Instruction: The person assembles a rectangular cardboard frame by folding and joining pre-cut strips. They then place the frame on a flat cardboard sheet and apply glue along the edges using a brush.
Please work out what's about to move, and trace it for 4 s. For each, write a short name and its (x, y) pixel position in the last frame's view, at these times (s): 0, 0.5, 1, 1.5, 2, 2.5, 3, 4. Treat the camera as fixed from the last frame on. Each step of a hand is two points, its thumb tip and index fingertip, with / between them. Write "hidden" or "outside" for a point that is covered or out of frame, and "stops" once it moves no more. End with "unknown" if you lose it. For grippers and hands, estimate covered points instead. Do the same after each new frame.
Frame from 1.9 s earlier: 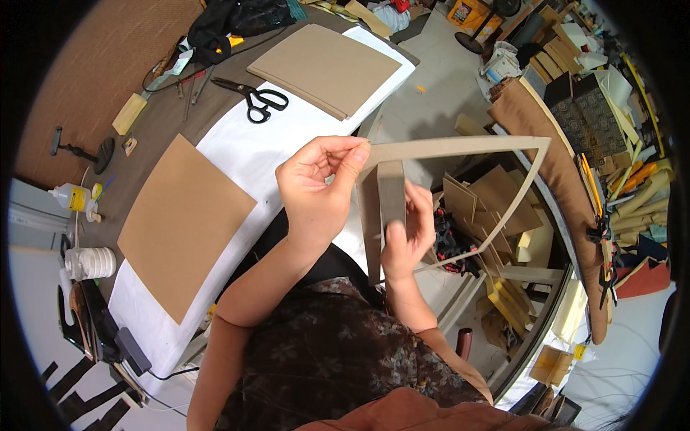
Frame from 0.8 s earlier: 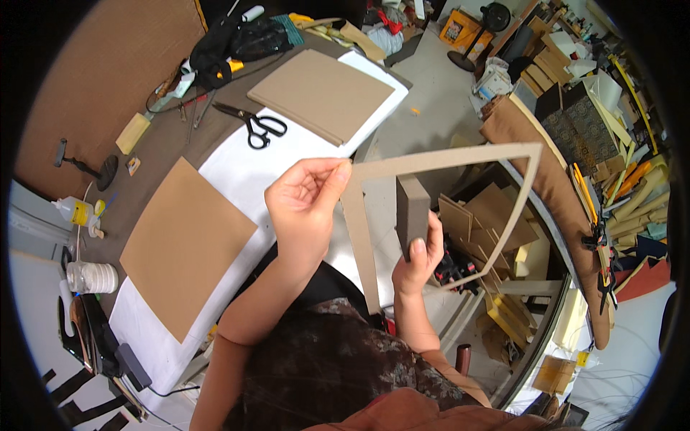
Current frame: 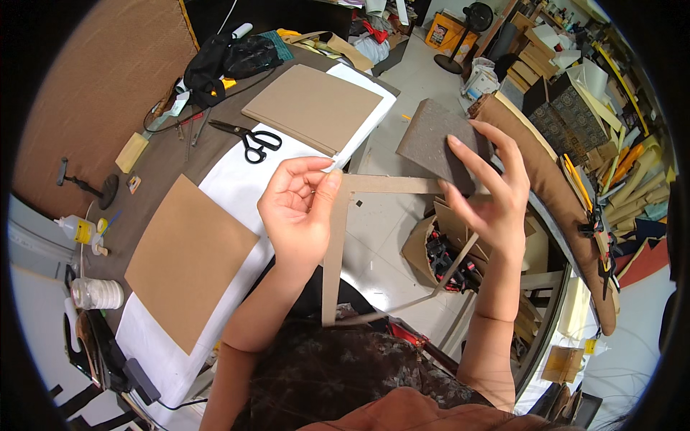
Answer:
rectangular cardboard frame: (404, 184) (374, 286) (374, 165) (385, 171) (388, 161) (372, 147) (347, 142) (336, 144)
gray sanding block: (440, 145) (395, 177) (431, 158) (431, 265) (426, 264) (423, 185) (415, 175) (417, 233)
left hand: (334, 176)/(328, 159) (344, 162)/(336, 146) (338, 142)/(328, 126) (328, 117)/(317, 98) (365, 207)/(355, 186) (385, 178)/(386, 178) (363, 165)/(364, 162) (370, 173)/(363, 163)
right hand: (445, 180)/(453, 134) (423, 212)/(406, 174) (444, 199)/(442, 158) (455, 290)/(436, 244) (443, 297)/(433, 240) (435, 228)/(446, 178) (424, 212)/(424, 171) (436, 270)/(425, 217)

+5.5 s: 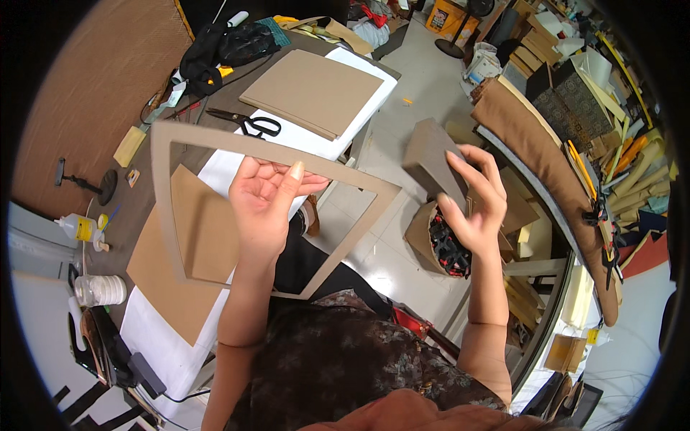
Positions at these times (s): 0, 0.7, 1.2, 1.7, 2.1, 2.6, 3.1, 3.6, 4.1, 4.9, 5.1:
rectangular cardboard frame: (280, 153) (267, 147) (267, 152) (238, 151) (229, 172) (196, 174) (166, 156) (314, 245) (309, 245) (273, 236) (273, 236)
gray sanding block: (436, 162) (380, 181) (400, 148) (402, 141) (374, 134) (353, 141) (329, 230) (387, 161) (373, 143) (272, 185) (242, 203)
left hand: (297, 164)/(295, 154) (344, 190)/(342, 182) (338, 186)/(337, 175) (322, 164)/(318, 147) (313, 151)/(314, 139) (253, 136)/(261, 131) (202, 116)/(215, 116) (159, 206)/(158, 181) (211, 247)/(219, 232) (188, 308)/(190, 307) (184, 315)/(198, 318)
right hand: (438, 203)/(443, 159) (402, 215)/(389, 177) (413, 177)/(409, 137) (404, 182)/(415, 133) (362, 175)/(390, 129) (356, 170)/(368, 136) (364, 255)/(335, 206) (406, 199)/(403, 148) (397, 167)/(386, 129) (293, 205)/(292, 175) (261, 219)/(255, 186)

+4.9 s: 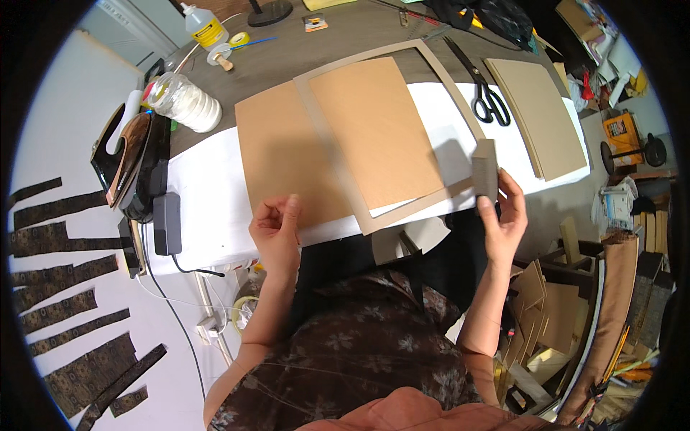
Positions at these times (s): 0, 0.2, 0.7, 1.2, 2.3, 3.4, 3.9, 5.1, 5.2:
rectangular cardboard frame: (420, 203) (420, 203) (420, 203) (420, 203) (420, 203) (339, 128) (404, 19) (419, 30) (431, 31)
gray sanding block: (485, 170) (443, 155) (435, 151) (435, 151) (435, 151) (478, 160) (531, 175) (538, 185) (546, 189)
left hand: (290, 198)/(291, 197) (280, 203)/(292, 216) (320, 207)/(320, 204) (347, 206)/(350, 198) (329, 204)/(325, 190) (341, 214)/(341, 204) (214, 44)/(233, 41) (201, 52)/(216, 41) (191, 48)/(203, 37)
right hand: (481, 200)/(499, 176) (441, 182)/(463, 151) (460, 291)/(434, 284) (471, 281)/(479, 260) (474, 200)/(489, 182) (471, 186)/(504, 165) (515, 202)/(548, 187) (516, 214)/(567, 192) (524, 219)/(587, 187)

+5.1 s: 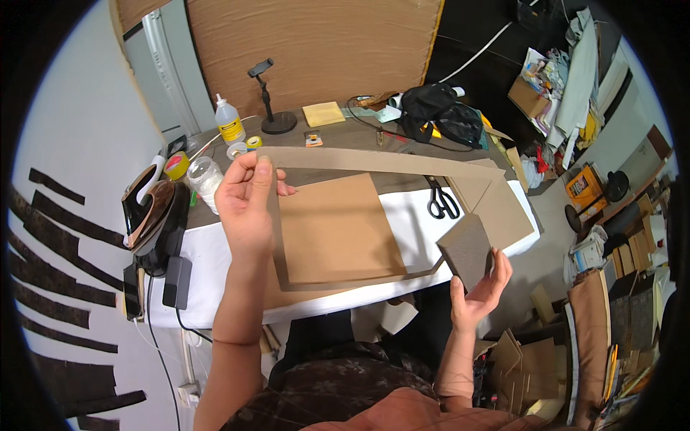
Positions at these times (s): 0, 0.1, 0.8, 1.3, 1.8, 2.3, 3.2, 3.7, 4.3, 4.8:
rectangular cardboard frame: (383, 161) (390, 161) (378, 175) (390, 239) (397, 238) (390, 241) (383, 234) (385, 240) (391, 254) (385, 249)
gray sanding block: (466, 250) (467, 249) (436, 276) (464, 294) (442, 291) (442, 281) (402, 318) (414, 291) (430, 258) (391, 310)
left hand: (264, 163)/(271, 158) (258, 159)/(264, 152) (311, 193)/(304, 179) (410, 299)/(417, 292) (419, 301)/(426, 293) (408, 307)/(412, 280) (395, 307)/(398, 290) (388, 265)/(386, 256) (395, 278)/(391, 251) (384, 258)/(381, 243)
right hand: (456, 276)/(494, 250) (462, 277)/(503, 240) (445, 311)/(447, 255) (475, 313)/(454, 287) (444, 318)/(454, 288) (435, 308)/(446, 278) (422, 344)/(411, 307) (418, 316)/(431, 285) (418, 288)/(433, 259) (406, 340)/(399, 303)

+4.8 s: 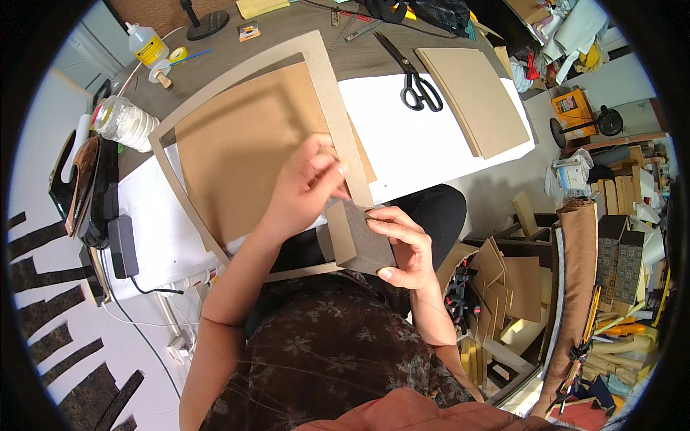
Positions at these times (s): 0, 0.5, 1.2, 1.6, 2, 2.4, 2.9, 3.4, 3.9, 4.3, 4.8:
rectangular cardboard frame: (347, 151) (361, 176) (368, 184) (375, 195) (365, 241) (292, 81) (329, 82) (342, 80) (359, 85) (323, 87) (382, 65)
gray sanding block: (359, 237) (400, 157) (402, 146) (414, 131) (393, 201) (380, 196) (369, 220) (365, 228) (365, 227) (444, 164) (538, 75)
left hand: (345, 166)/(340, 146) (353, 170)/(352, 155) (360, 185)/(348, 126) (370, 191)/(361, 133) (368, 195)/(378, 139) (338, 117)/(351, 98) (368, 138)/(373, 137) (376, 147)/(372, 151) (377, 149)/(365, 162) (379, 167)/(381, 134) (276, 134)/(285, 136)
right hand: (382, 275)/(370, 225) (389, 200)/(408, 160) (399, 177)/(429, 138) (409, 166)/(440, 128) (412, 243)/(423, 170) (386, 245)/(392, 185) (379, 252)/(374, 199) (374, 251)/(368, 202) (374, 249)/(365, 202) (454, 217)/(444, 159) (570, 131)/(546, 64)

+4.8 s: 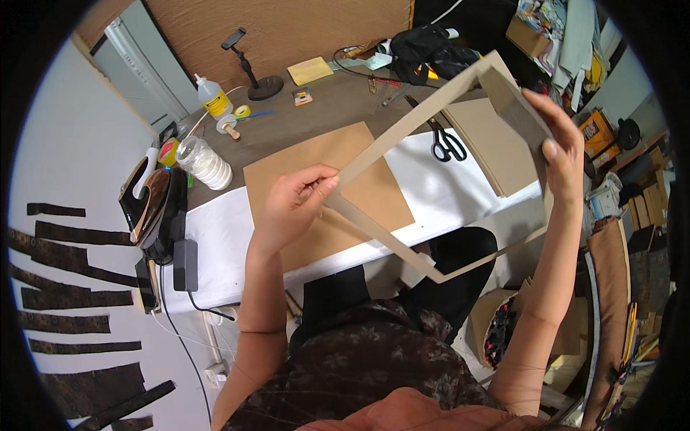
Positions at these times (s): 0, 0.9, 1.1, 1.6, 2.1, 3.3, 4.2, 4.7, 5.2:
rectangular cardboard frame: (404, 127) (380, 139) (407, 152) (418, 156) (423, 150) (420, 158) (425, 150) (436, 154) (428, 137)
gray sanding block: (515, 110) (443, 204) (440, 199) (424, 204) (425, 204) (434, 207) (438, 211) (434, 217) (455, 209)
left hand: (336, 179)/(341, 182) (377, 213)/(380, 218) (390, 222)/(392, 229) (396, 226)/(398, 231) stops
right hand: (544, 146)/(524, 98) (435, 246)/(454, 218) (429, 238)/(454, 201) (423, 246)/(439, 205) (420, 242)/(439, 204) (431, 237)/(445, 206) (436, 242)/(452, 211) (436, 240)/(451, 213) (446, 240)/(462, 210)

